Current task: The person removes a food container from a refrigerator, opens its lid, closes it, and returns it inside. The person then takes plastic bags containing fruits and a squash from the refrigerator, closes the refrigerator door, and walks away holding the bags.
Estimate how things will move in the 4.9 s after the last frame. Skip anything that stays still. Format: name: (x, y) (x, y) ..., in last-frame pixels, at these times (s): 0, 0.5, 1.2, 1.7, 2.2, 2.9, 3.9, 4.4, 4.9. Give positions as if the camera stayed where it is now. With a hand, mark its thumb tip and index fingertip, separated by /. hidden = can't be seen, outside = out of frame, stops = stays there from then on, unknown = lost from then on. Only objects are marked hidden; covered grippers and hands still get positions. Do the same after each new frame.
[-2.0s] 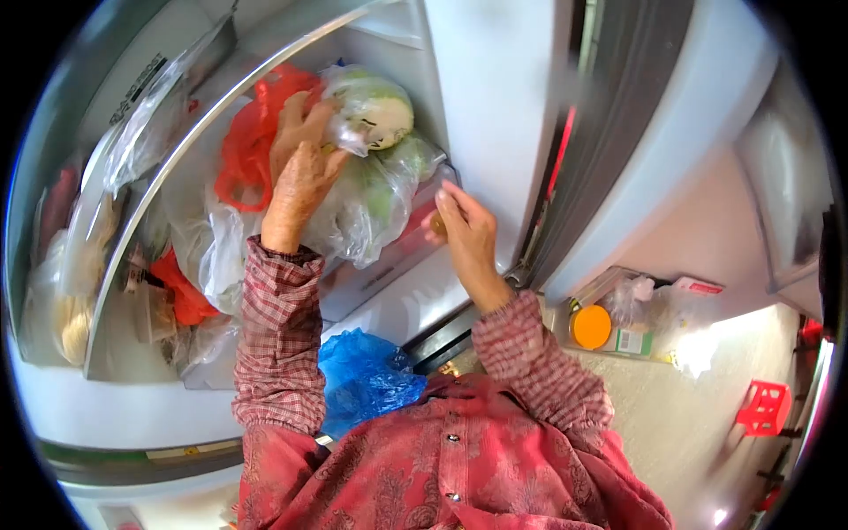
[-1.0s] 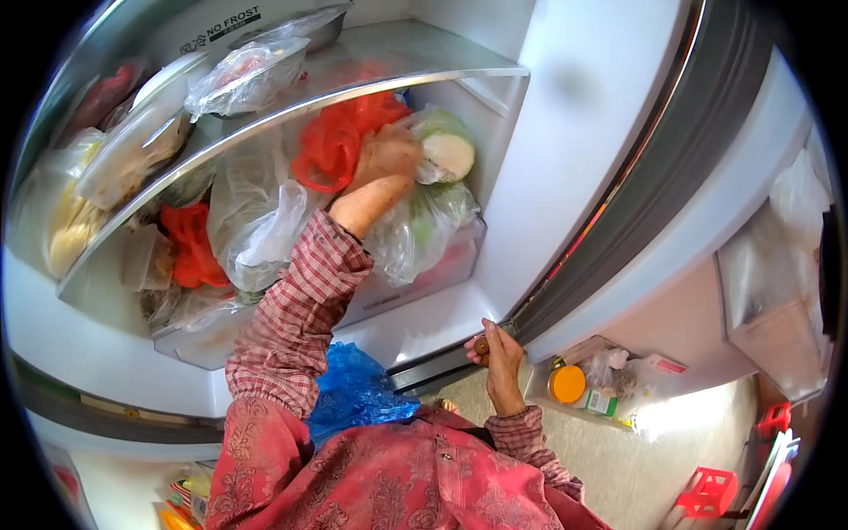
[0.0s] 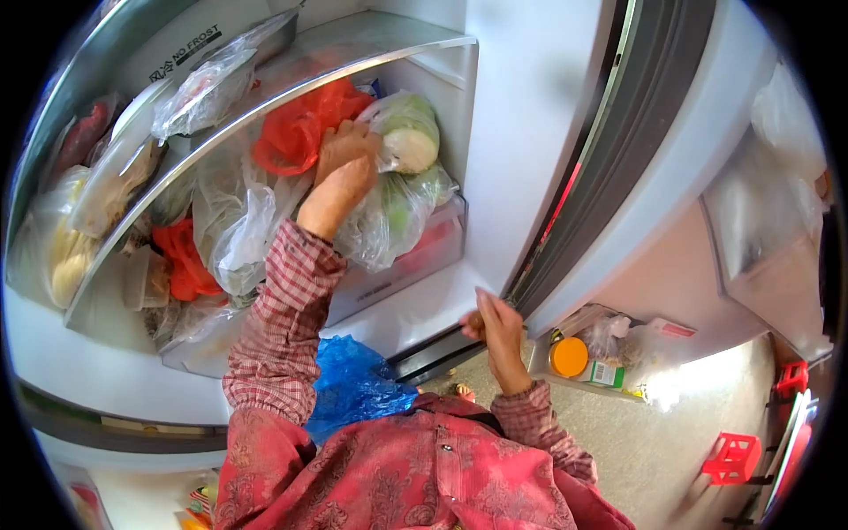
blue plastic bag: (354, 384) (354, 384) (354, 384) (330, 391) (396, 366) (376, 382) (463, 435) (499, 428) (451, 427)
cut green squash in a clear bag: (405, 135) (388, 139) (391, 152) stops
small round brown fruit: (477, 322) (412, 151) (443, 207) (411, 369) hidden hidden hidden hidden hidden
left refrigerator door: (132, 501) (132, 501) (132, 501) (132, 501) (132, 501) (132, 501) (132, 501) (132, 501) (114, 506)
left hand: (370, 153)/(372, 147) (372, 185)/(372, 181) (323, 262)/(309, 238) (299, 421)/(268, 378) (370, 389)/(376, 365) (341, 377)/(346, 380) (382, 459)/(375, 456) outside outside
right hand: (483, 292)/(473, 289) (403, 148)/(415, 134) (439, 180)/(446, 164) (399, 352)/(400, 339) (389, 375)/(383, 362) (423, 435)/(419, 415) (505, 462)/(500, 459) (478, 441)/(474, 448) (485, 463)/(486, 459)

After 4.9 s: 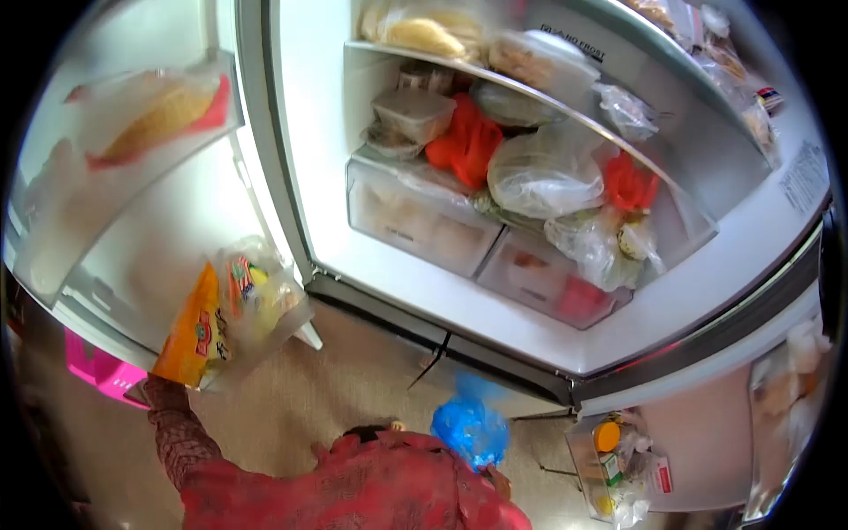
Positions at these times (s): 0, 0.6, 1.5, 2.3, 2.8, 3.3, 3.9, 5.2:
blue plastic bag: (470, 427) (481, 462) (521, 494) outside hidden hidden outside outside
left refrigerator door: (139, 179) (153, 236) (500, 208) (617, 391) stops
right refrigerator door: (729, 431) (729, 431) (729, 431) (742, 414) (710, 436) (709, 463) (741, 452) (668, 367)
left hand: (148, 327)/(160, 337) (189, 394)/(207, 391) (462, 363)/(439, 377) (472, 395)/(447, 399) (434, 447)/(417, 442) (539, 483)/(529, 477) (528, 523)/(517, 516) (591, 422)/(580, 423)
right hand: (488, 467)/(482, 467) (508, 478)/(496, 487) (513, 518)/(514, 511) (656, 504)/(654, 505) (664, 495)/(663, 490) (645, 513)/(643, 509) (618, 526)/(614, 524) outside

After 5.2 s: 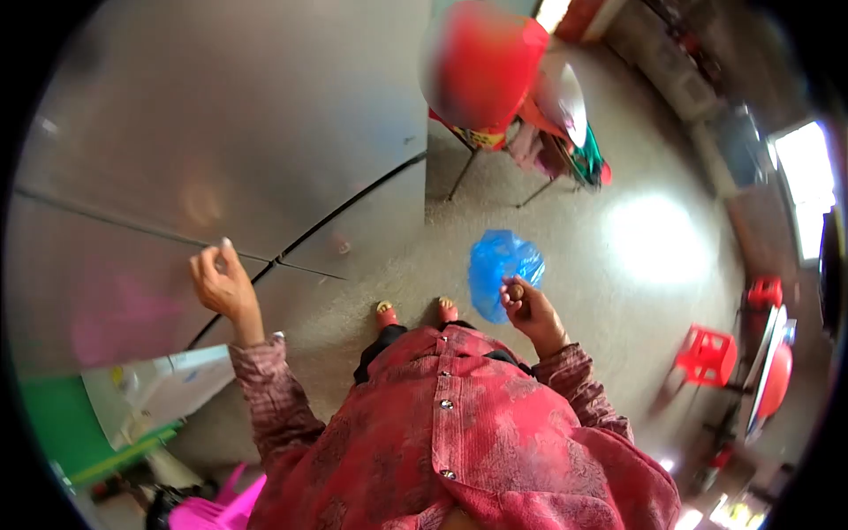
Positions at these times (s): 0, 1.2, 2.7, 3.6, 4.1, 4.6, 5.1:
blue plastic bag: (502, 270) (620, 313) (579, 325) (576, 362) (573, 364) (574, 361) (615, 363)
empty red plastic bag: hidden (490, 428) (490, 428) (490, 428) (493, 420) (508, 416) (575, 385)
small round brown fruit: (515, 291) (601, 351) hidden hidden hidden hidden (603, 425)
left hand: (231, 239)/(224, 251) (631, 284)/(638, 284) (576, 320)/(575, 314) (566, 352)/(567, 349) (568, 356)/(573, 357) (568, 354)/(571, 354) (604, 364)/(606, 361)
right hand: (519, 276)/(506, 279) (616, 337)/(600, 333) (509, 467)/(502, 462) (518, 450)/(509, 454) (525, 444)/(521, 452) (541, 402)/(536, 400) (607, 423)/(604, 420)

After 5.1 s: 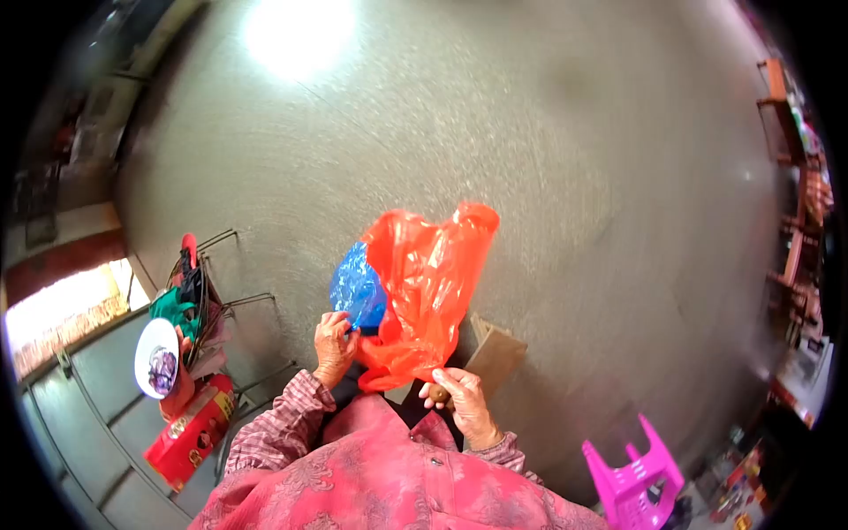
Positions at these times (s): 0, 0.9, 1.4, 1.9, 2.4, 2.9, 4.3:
blue plastic bag: (356, 285) (177, 312) (102, 271) (55, 150) (65, 142) (56, 116) (125, 208)
empty red plastic bag: (424, 289) (282, 236) (197, 177) (165, 42) (143, 73) (113, 39) (83, 122)
small round brown fruit: (439, 392) (221, 459) (138, 178) (124, 77) (125, 44) hidden (77, 97)
left hand: (356, 331)/(351, 328) (196, 380)/(212, 367) (110, 200)/(116, 221) (74, 90)/(78, 88) (65, 121)/(66, 122) unknown
right hand: (439, 373)/(429, 388) (185, 410)/(190, 416) (130, 132)/(140, 149) (105, 114)/(113, 116) (123, 38)/(126, 43) unknown

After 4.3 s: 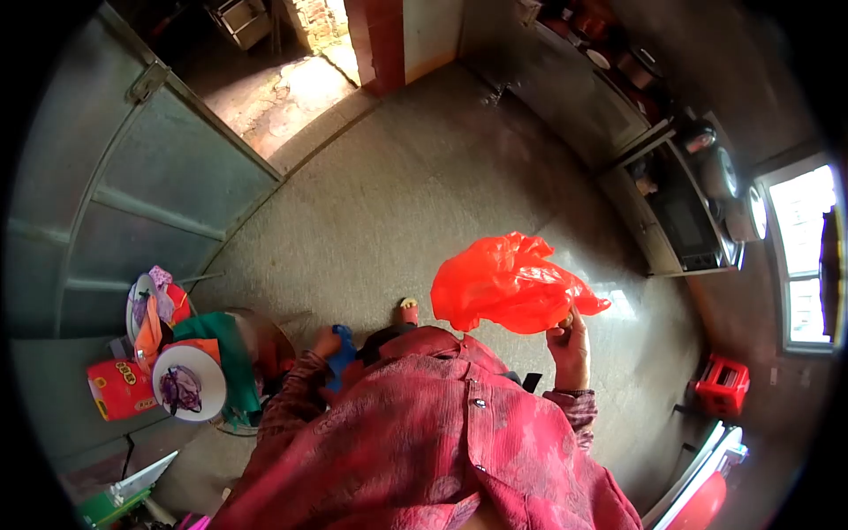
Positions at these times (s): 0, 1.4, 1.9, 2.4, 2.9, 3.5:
blue plastic bag: (341, 355) (451, 92) (465, 84) (470, 82) (478, 77) (418, 72)
empty red plastic bag: (510, 285) (512, 90) (513, 85) (522, 73) (511, 65) (484, 57)
left hand: (335, 335)/(334, 332) (473, 98)/(483, 93) (476, 73)/(481, 77) (480, 62)/(478, 69) (484, 56)/(478, 73) (385, 31)/(395, 31)
right hand: (572, 302)/(566, 301) (532, 89)/(524, 97) (538, 92)/(530, 98) (546, 101)/(535, 110) (543, 77)/(536, 84) (529, 94)/(528, 107)

